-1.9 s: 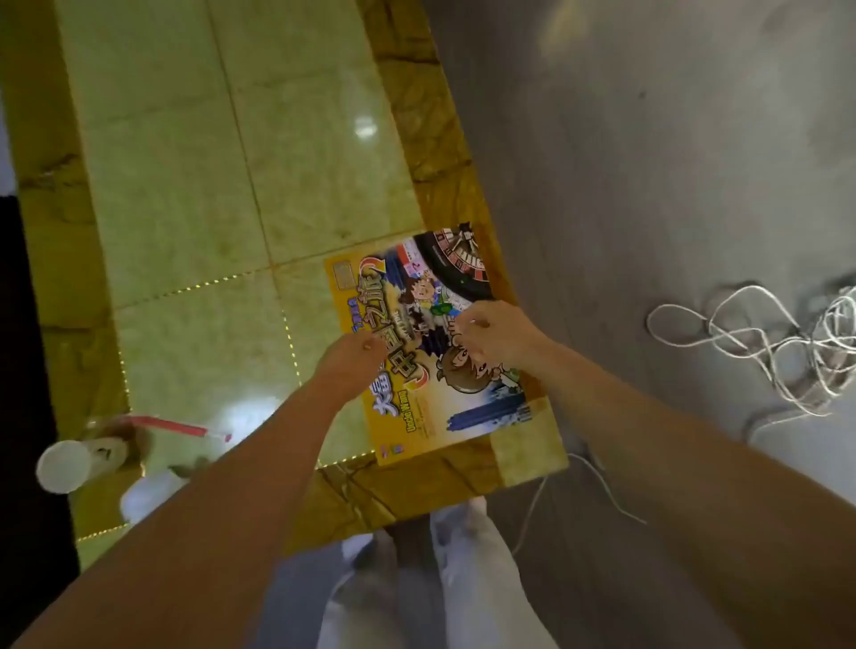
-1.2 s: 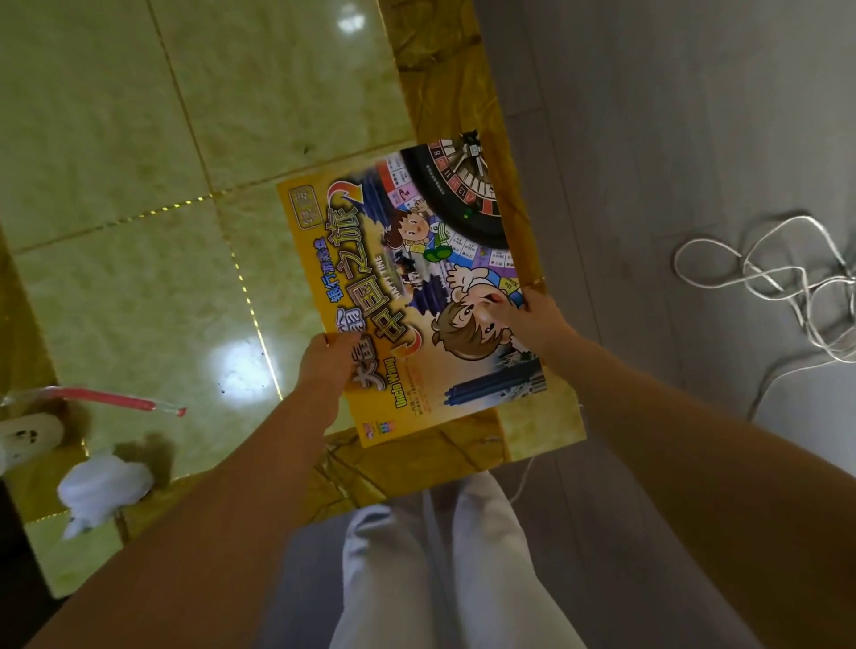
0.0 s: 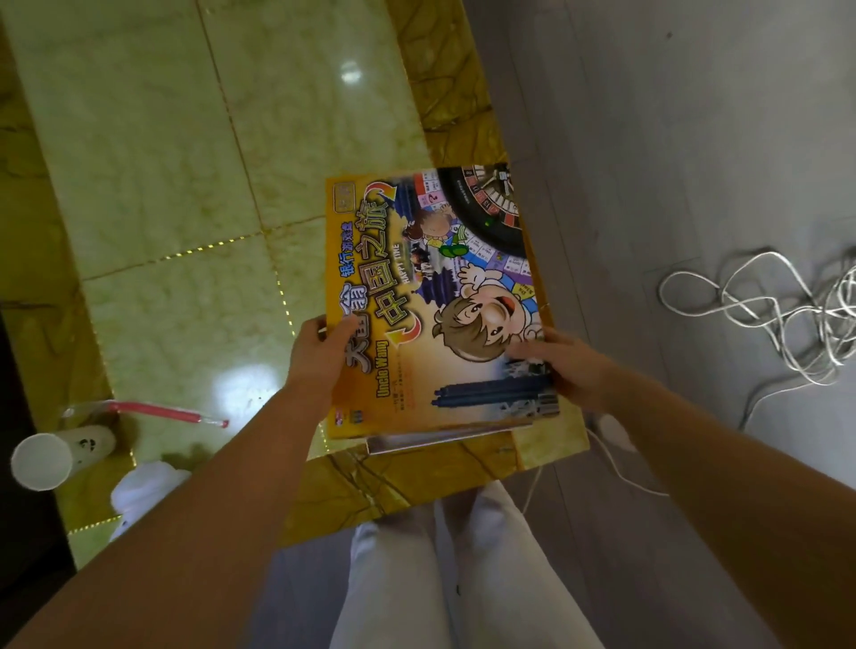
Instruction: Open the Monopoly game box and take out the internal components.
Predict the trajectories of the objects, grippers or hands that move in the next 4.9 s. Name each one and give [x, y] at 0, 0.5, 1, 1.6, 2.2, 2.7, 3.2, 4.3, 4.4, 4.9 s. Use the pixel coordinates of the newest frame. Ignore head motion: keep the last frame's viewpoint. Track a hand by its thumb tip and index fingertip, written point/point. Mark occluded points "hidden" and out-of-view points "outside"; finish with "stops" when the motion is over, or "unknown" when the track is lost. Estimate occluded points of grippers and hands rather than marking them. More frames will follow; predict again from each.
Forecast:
illustrated game box lid: [435, 302] [364, 204] [211, 181] [228, 266] [228, 266] [228, 266] hidden hidden hidden hidden
white game box base with tray: [435, 439] [435, 439] [435, 439] [435, 439] [449, 334] [358, 262] [213, 265] [414, 312] [439, 316] [465, 332]
folded game board with flags: hidden [453, 366] [453, 366] [453, 366] [453, 366] [397, 298] [257, 289] [437, 336] [468, 344] [507, 360]
white instruction sheet: hidden hidden hidden [406, 394] [406, 394] [332, 350] [203, 344] [394, 382] [420, 375] [448, 391]
bag of multicolored game pieces: hidden hidden [470, 281] [470, 281] [470, 281] [403, 204] [255, 208] [436, 258] [461, 264] [489, 284]
bag of green and red houses: hidden hidden [393, 271] [393, 271] [393, 271] [313, 194] [179, 209] [366, 249] [390, 259] [412, 284]
left hand: [356, 314]/[340, 318] [372, 347]/[322, 269] [230, 298]/[201, 298] [285, 389]/[293, 391] [375, 390]/[372, 377] [261, 332]/[259, 319] [126, 337]/[137, 319] [339, 358]/[336, 359] [364, 359]/[358, 356] [398, 363]/[382, 362]
right hand: [504, 354]/[506, 345] [376, 247]/[390, 228] [355, 293]/[359, 296] [462, 335]/[458, 329] [540, 357]/[534, 361] [480, 295]/[479, 296] [334, 275]/[330, 287] [493, 340]/[498, 341] [512, 342]/[514, 340] [547, 347]/[552, 347]

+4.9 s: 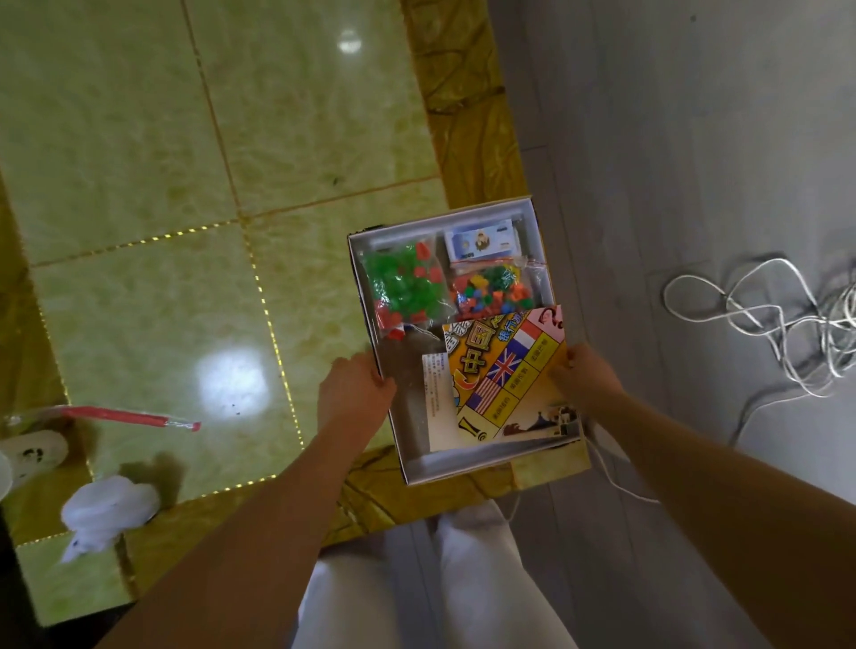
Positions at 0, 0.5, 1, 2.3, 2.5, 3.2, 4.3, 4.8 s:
white game box base with tray: [463, 340] [471, 343] [485, 338] [485, 338] [485, 338] [485, 338] [469, 342] [349, 266]
folded game board with flags: [508, 375] [505, 394] [475, 355] [243, 340] [169, 297] [13, 303] [16, 312] [16, 312]
white instruction sheet: [441, 401] [516, 401] [516, 401] [516, 401] [516, 401] hidden [504, 395] [375, 324]
bag of multicolored game pieces: [492, 290] [505, 294] [505, 294] [505, 294] [505, 294] [505, 294] [500, 297] [376, 219]
bag of green and red houses: [407, 286] [415, 293] [415, 293] [415, 293] [415, 293] [415, 293] [416, 294] [281, 195]
left hand: [389, 375]/[371, 372] [400, 376]/[384, 366] [415, 339]/[422, 351] [193, 370]/[194, 371] [145, 349]/[143, 351] [43, 342]/[73, 303] [395, 354]/[380, 348] [189, 287]/[194, 273]
right hand: [552, 362]/[557, 361] [513, 354]/[527, 303] [519, 299]/[522, 284] [311, 362]/[293, 365] [245, 301]/[224, 309] [90, 328]/[88, 331] [544, 345]/[552, 342] [435, 318]/[437, 328]

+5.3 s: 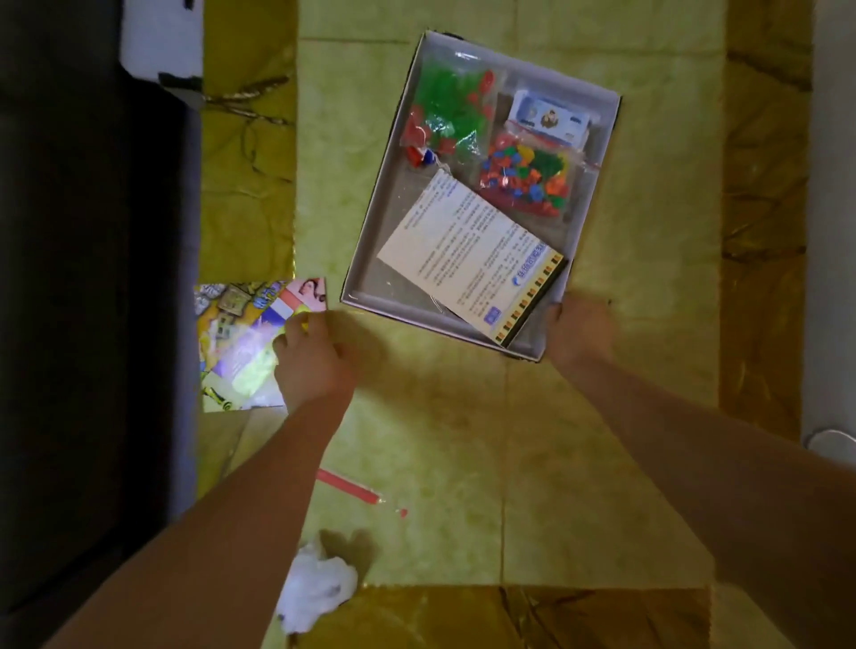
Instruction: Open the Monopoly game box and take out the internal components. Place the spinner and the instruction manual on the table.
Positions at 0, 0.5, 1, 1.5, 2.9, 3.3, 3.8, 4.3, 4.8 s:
white game box base with tray: [481, 197] [371, 121] [324, 129] stops
white instruction sheet: [471, 257] [370, 174] [327, 184] [327, 182] [333, 362] stops
small white die: hidden hidden hidden hidden [367, 187] [367, 190] [367, 193] [370, 208] [378, 186]
bag of multicolored game pieces: [526, 174] [405, 80] [362, 91] stops
bag of green and red houses: [451, 107] [308, 32] [260, 52] [265, 59] stops
left hand: [334, 344]/[315, 319] [328, 353]/[320, 316] [264, 260]/[247, 243] [271, 251]/[263, 226] [301, 285]/[294, 244] [329, 273]/[289, 247] [333, 279]/[290, 249] stops
right hand: [558, 298]/[559, 315] [482, 211]/[483, 201] [437, 195]/[441, 169] [391, 174]/[390, 176] [386, 256]/[374, 244] [357, 217]/[351, 168] [358, 201]/[353, 166] [362, 214]/[368, 197] [376, 196]/[377, 183]

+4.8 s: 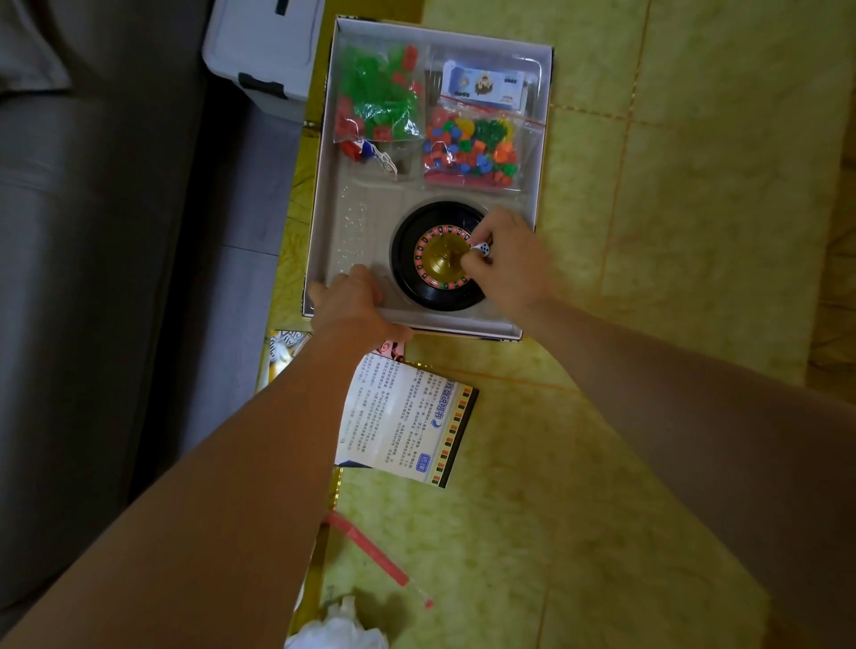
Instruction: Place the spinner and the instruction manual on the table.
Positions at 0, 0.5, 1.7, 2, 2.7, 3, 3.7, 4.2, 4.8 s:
black roulette bowl: [444, 256] [444, 256] [444, 254] [443, 256] [520, 340] [556, 438] [563, 452] [550, 445] [519, 448]
gold numbered roulette wheel: [445, 257] [443, 256] [542, 278] [551, 293] [597, 322] [644, 393] [559, 456] [554, 451] [519, 451]
small white die: [481, 249] hidden hidden hidden hidden [678, 403] [641, 433] [616, 454] hidden
left hand: [411, 331]/[374, 297] [410, 329]/[373, 296] [448, 262]/[444, 241] [438, 248]/[433, 249] [517, 342]/[505, 345] [544, 449]/[550, 440] [503, 456]/[506, 434] [510, 444]/[495, 426] [494, 448]/[460, 430]
right hand: [471, 255]/[475, 242] [427, 250]/[469, 237] [527, 280]/[555, 274] [537, 293]/[564, 285] [585, 319]/[610, 316] [632, 392]/[653, 386] [546, 463]/[568, 443] [607, 454]/[598, 430] [549, 456]/[563, 426]

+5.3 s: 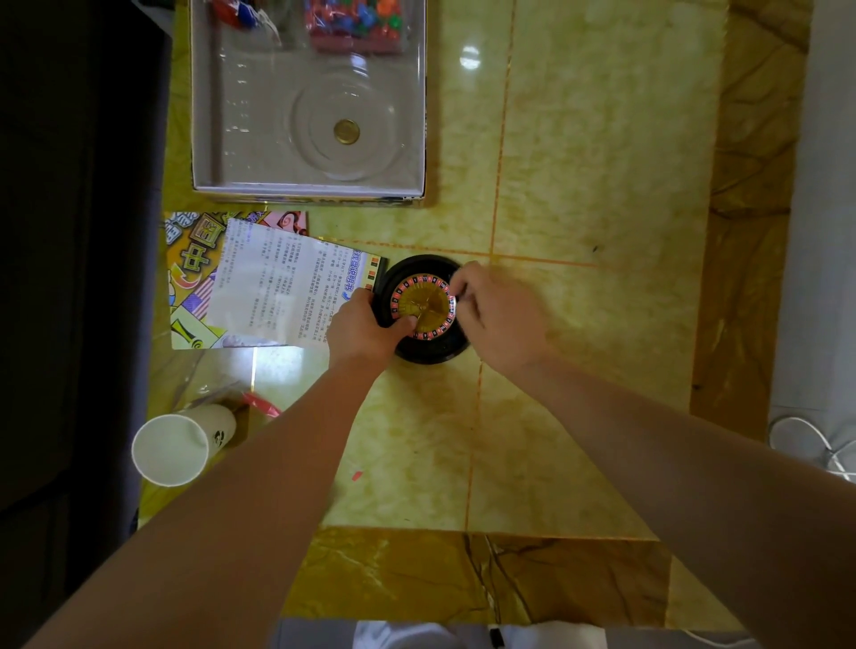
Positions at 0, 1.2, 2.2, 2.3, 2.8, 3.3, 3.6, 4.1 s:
black roulette bowl: [424, 309] [421, 315] [397, 313] [398, 312] [376, 327] stops
gold numbered roulette wheel: [423, 308] [418, 320] [396, 316] [373, 324] stops
small white die: hidden hidden [434, 300] [430, 302] [413, 323] stops
small round gold cap: [346, 131] [346, 131] [346, 131] [346, 131] [346, 131] [348, 138] [355, 155] [337, 249]
left hand: [414, 313]/[378, 303] [364, 299]/[366, 303] [371, 310]/[344, 300] [350, 295]/[330, 294] [264, 193]/[255, 173] [298, 145]/[268, 163] [302, 149]/[268, 163] [278, 161]/[271, 166]
right hand: [459, 292]/[454, 284] [421, 326]/[422, 304] [442, 303]/[424, 273] [444, 295]/[433, 259] [411, 200]/[392, 179] [361, 137]/[353, 125] [362, 144]/[355, 132] [325, 247]/[333, 246]

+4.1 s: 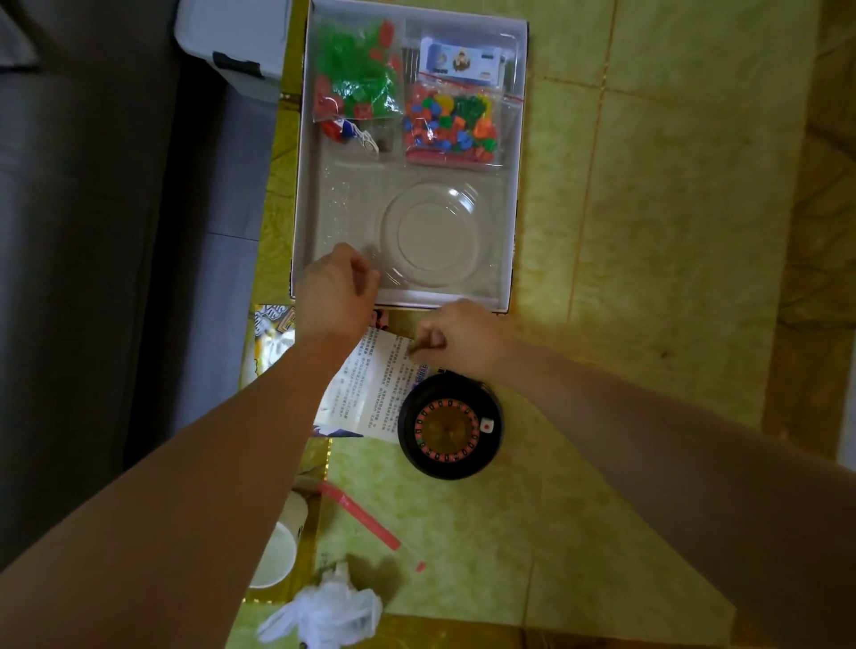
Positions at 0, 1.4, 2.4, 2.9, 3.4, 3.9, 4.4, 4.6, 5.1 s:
bag of multicolored game pieces: [452, 126] [457, 130] [550, 361] stops
bag of green and red houses: [357, 71] [357, 71] [357, 71] [350, 70] [440, 111] [594, 248] [617, 273] stops
left hand: [371, 269]/[362, 270] [390, 245]/[336, 181] [409, 127]/[403, 145] [372, 111]/[381, 107] [438, 169]/[436, 165] [534, 270]/[524, 251] [464, 194]/[474, 190] [446, 141]/[457, 122] [440, 148]/[428, 107]
right hand: [411, 353]/[418, 351] [463, 145]/[489, 132] [530, 271]/[548, 195] [542, 262]/[546, 192] [539, 210]/[559, 187] [615, 248]/[615, 248] [546, 233]/[568, 171] [555, 239]/[563, 173] [558, 224]/[564, 172]

